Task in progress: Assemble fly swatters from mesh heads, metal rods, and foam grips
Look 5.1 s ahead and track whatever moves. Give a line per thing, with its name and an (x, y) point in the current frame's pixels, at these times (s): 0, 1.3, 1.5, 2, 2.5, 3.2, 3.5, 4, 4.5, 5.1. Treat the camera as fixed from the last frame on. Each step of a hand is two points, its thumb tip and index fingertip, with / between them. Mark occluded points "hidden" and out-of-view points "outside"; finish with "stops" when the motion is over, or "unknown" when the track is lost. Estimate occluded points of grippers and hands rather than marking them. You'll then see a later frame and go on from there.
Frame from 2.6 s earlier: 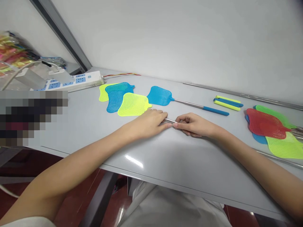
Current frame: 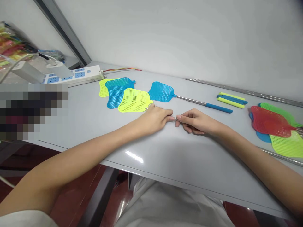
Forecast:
left hand: (174, 117)/(166, 122) (176, 119)/(168, 122) (175, 121)/(168, 123) (175, 122)/(167, 123) (176, 118)/(162, 121) (175, 115)/(161, 122) (174, 117)/(164, 122) (175, 116)/(160, 119) (171, 114)/(154, 119) (170, 113)/(158, 120)
right hand: (176, 117)/(178, 129) (176, 116)/(178, 128) (175, 117)/(178, 128) (175, 118)/(178, 128) (176, 118)/(176, 128) (179, 119)/(185, 130) (177, 119)/(182, 131) (174, 116)/(177, 129) (177, 119)/(174, 128) (178, 119)/(176, 127)

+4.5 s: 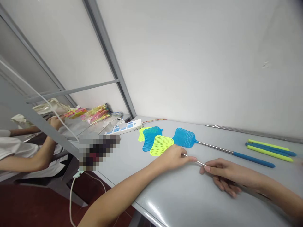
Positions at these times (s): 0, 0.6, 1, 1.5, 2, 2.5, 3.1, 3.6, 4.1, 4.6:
left hand: (197, 160)/(181, 163) (196, 159)/(185, 165) (198, 158)/(184, 161) (195, 157)/(178, 158) (196, 158)/(180, 160) (197, 159)/(182, 163) (195, 159)/(185, 165) (199, 159)/(185, 163) (195, 157)/(178, 156) (195, 156)/(180, 156)

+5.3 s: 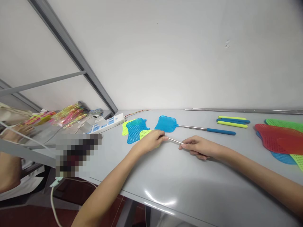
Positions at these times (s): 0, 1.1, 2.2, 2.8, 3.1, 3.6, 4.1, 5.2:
silver metal rod: (181, 143) (184, 147) stops
left hand: (168, 137)/(164, 141) (170, 143)/(169, 149) (176, 147)/(173, 148) (176, 145)/(172, 152) (174, 143)/(169, 149) (171, 140)/(168, 147) (174, 143)/(169, 150) (174, 142)/(170, 149)
right hand: (181, 145)/(181, 151) (187, 151)/(185, 155) (186, 151)/(184, 156) (184, 151)/(188, 158) (186, 150)/(188, 158) (187, 148)/(190, 157) (186, 148)/(188, 156) (185, 145)/(187, 155)

